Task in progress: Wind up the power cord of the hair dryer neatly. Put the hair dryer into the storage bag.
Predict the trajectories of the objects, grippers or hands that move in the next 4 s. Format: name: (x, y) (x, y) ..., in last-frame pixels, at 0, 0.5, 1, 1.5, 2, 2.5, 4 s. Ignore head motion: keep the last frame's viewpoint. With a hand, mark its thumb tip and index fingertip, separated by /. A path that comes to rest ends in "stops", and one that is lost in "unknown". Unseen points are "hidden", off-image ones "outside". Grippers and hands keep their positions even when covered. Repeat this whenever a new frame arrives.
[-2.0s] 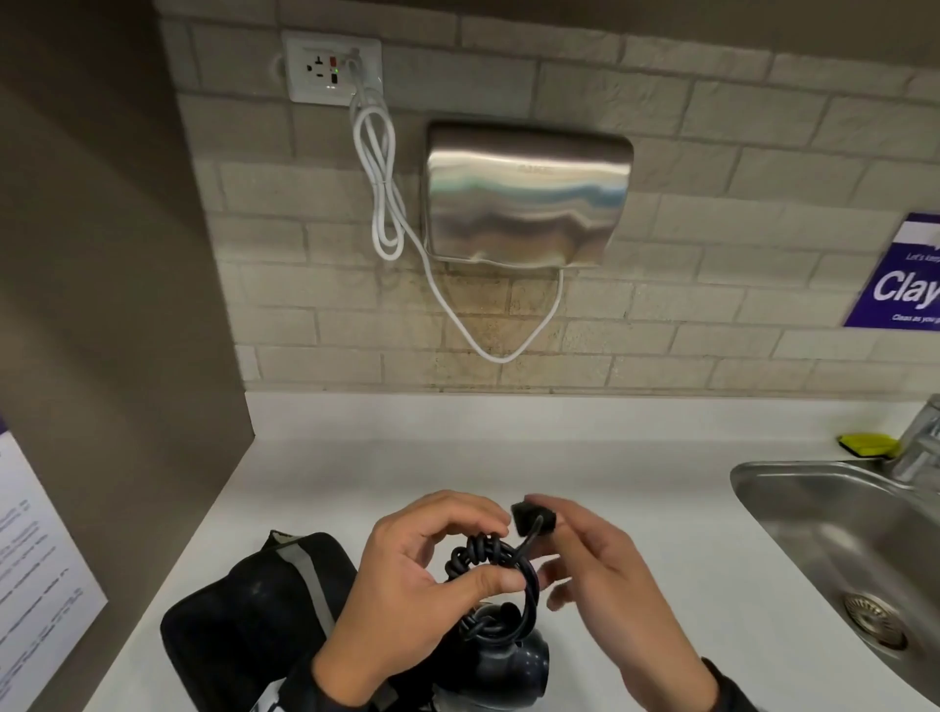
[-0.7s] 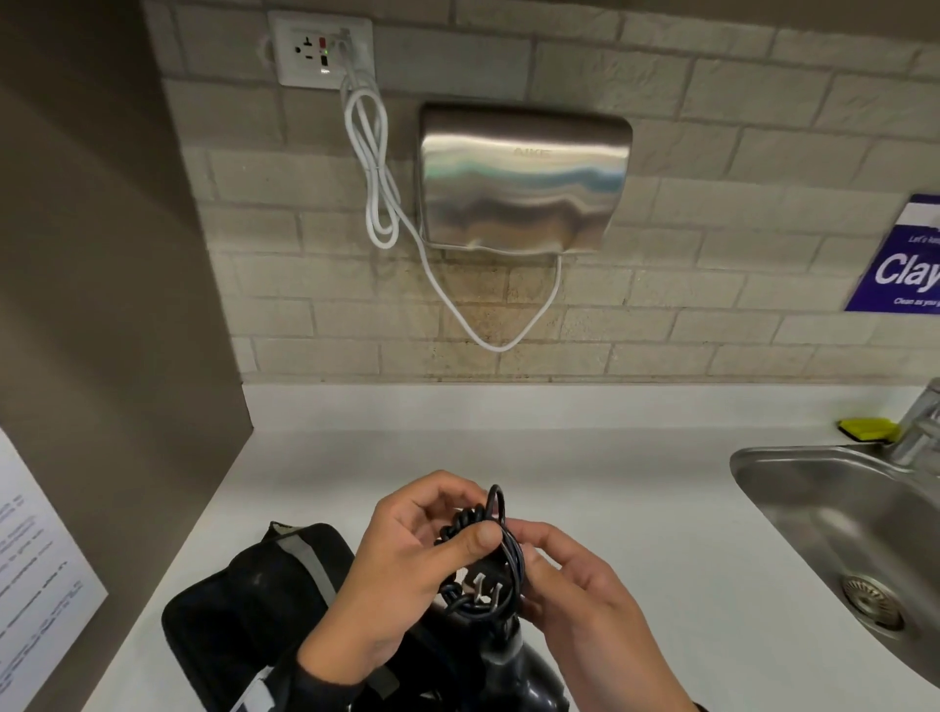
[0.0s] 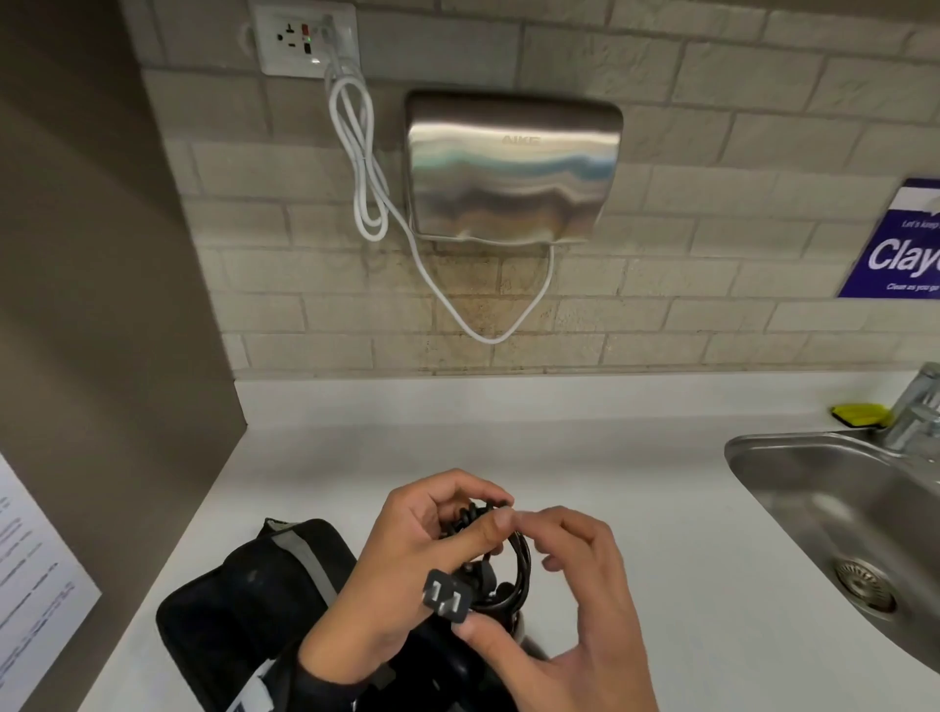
black hair dryer with cord: (467, 668) (496, 663) (493, 669) (498, 641) (646, 513) (695, 514) (700, 480)
black storage bag with grey strap: (257, 614) (257, 614) (257, 614) (257, 614) (257, 614) (322, 660) (329, 629)
left hand: (514, 517)/(512, 504) (511, 517)/(513, 491) (532, 539)/(538, 511) (561, 581)/(566, 539) (479, 697)/(499, 651) (265, 646)/(352, 581) (332, 438)/(324, 447)
right hand: (456, 642)/(501, 536) (523, 634)/(538, 598) (558, 645)/(545, 691) (513, 597)/(489, 606) (587, 549)/(579, 539) (625, 585)/(627, 548) (586, 616)/(587, 523)

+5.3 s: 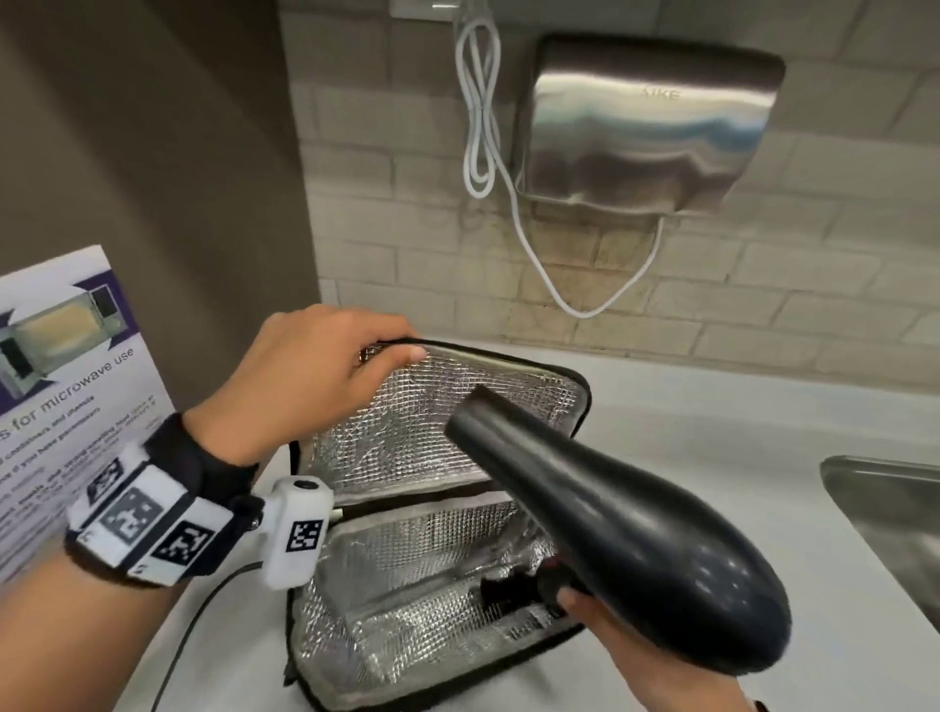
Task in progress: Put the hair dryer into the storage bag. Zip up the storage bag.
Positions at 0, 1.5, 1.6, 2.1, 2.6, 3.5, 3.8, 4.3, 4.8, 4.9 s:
black hair dryer with cord: hidden (474, 561) (481, 551) hidden hidden hidden (515, 581) stops
black storage bag with grey strap: (433, 551) (504, 592) (507, 590) (537, 564) (539, 572) (562, 581) (560, 582) (559, 596) (585, 590) (591, 587)
left hand: (421, 346)/(420, 353) (497, 403)/(479, 399) (510, 410)/(493, 405) (487, 605)/(480, 573) (480, 602)/(474, 575) (493, 560)/(558, 489) (464, 531)/(533, 467) (498, 584)/(601, 524) (588, 571)/(651, 505) (595, 549)/(634, 515)

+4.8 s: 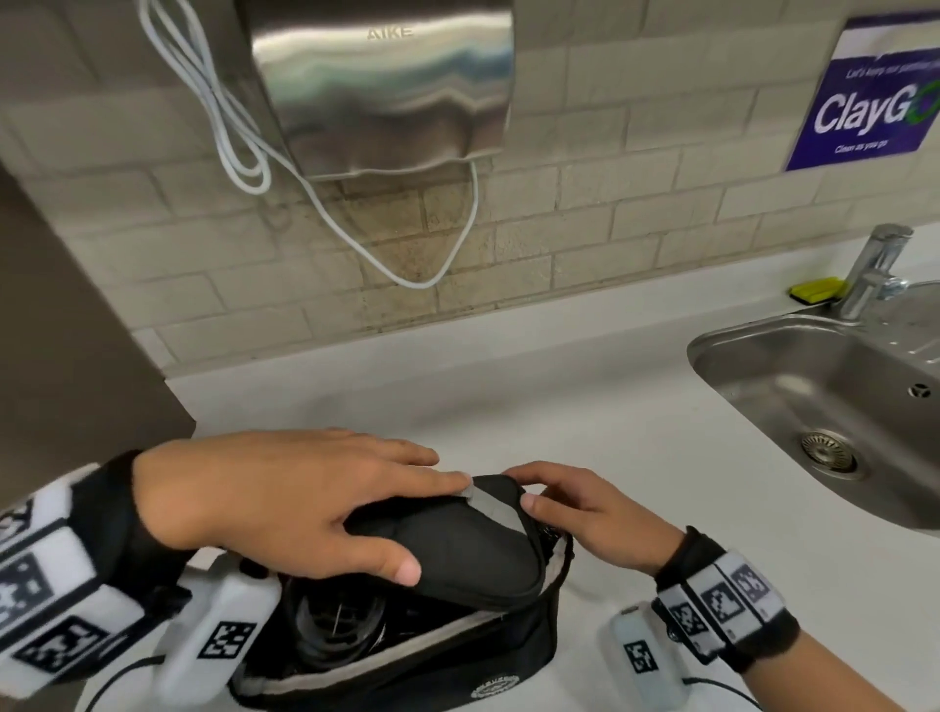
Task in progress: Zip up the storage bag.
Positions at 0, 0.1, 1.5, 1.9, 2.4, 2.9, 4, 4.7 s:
black storage bag with grey strap: (419, 595) (420, 591) (406, 583) (392, 586) (411, 583) (413, 585) (411, 576) (376, 558)
left hand: (429, 568)/(489, 469) (422, 547)/(472, 487) (358, 672)/(433, 563) (520, 434)/(526, 412) (513, 485)/(498, 474) (513, 481)/(510, 476) (505, 536)/(453, 545) (462, 620)/(469, 647)
right hand: (519, 496)/(500, 480) (518, 499)/(498, 484) (507, 522)/(504, 483) (498, 525)/(501, 481) (500, 524)/(503, 486) (537, 486)/(531, 492) (477, 645)/(485, 641) (484, 648)/(467, 643)

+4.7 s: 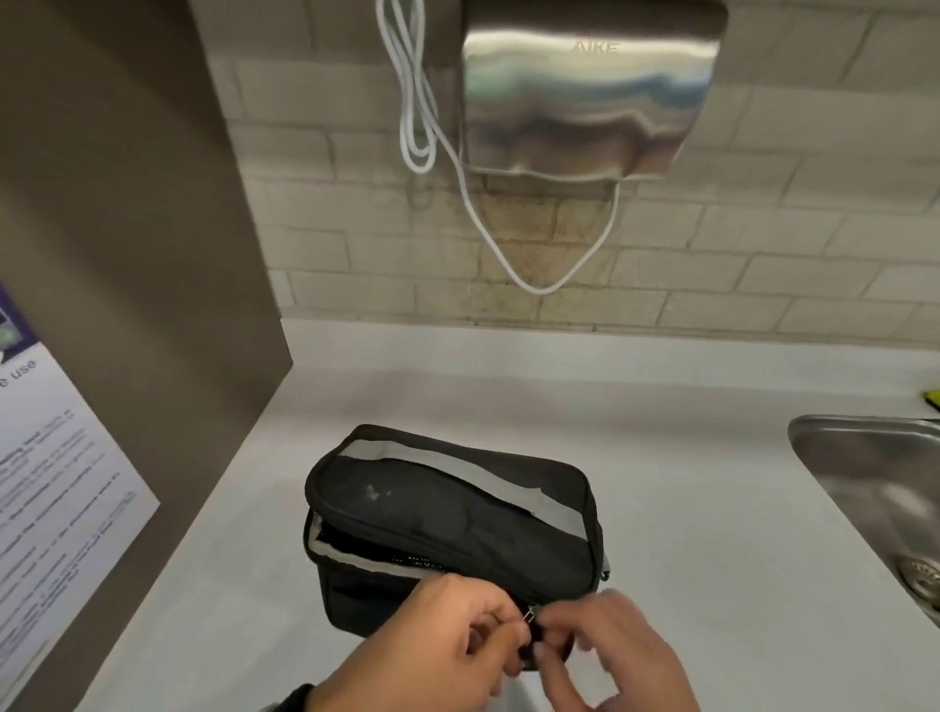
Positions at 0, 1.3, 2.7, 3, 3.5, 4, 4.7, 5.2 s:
black storage bag with grey strap: (455, 536) (481, 538) (478, 557) (480, 560) (479, 559) (485, 559) (479, 562) (468, 568)
left hand: (527, 623)/(530, 652) (306, 568)/(312, 595) (313, 537)/(316, 554) (318, 534)/(327, 540) (327, 544)/(324, 549) (330, 526)/(330, 543) (319, 490)/(323, 496) outside/(323, 651)
right hand: (539, 658)/(528, 647) (352, 577)/(347, 550) (343, 566)/(340, 578) (333, 583)/(335, 609) (354, 581)/(353, 577) (372, 593)/(372, 592) (364, 623)/(366, 635) (642, 589)/(635, 582)

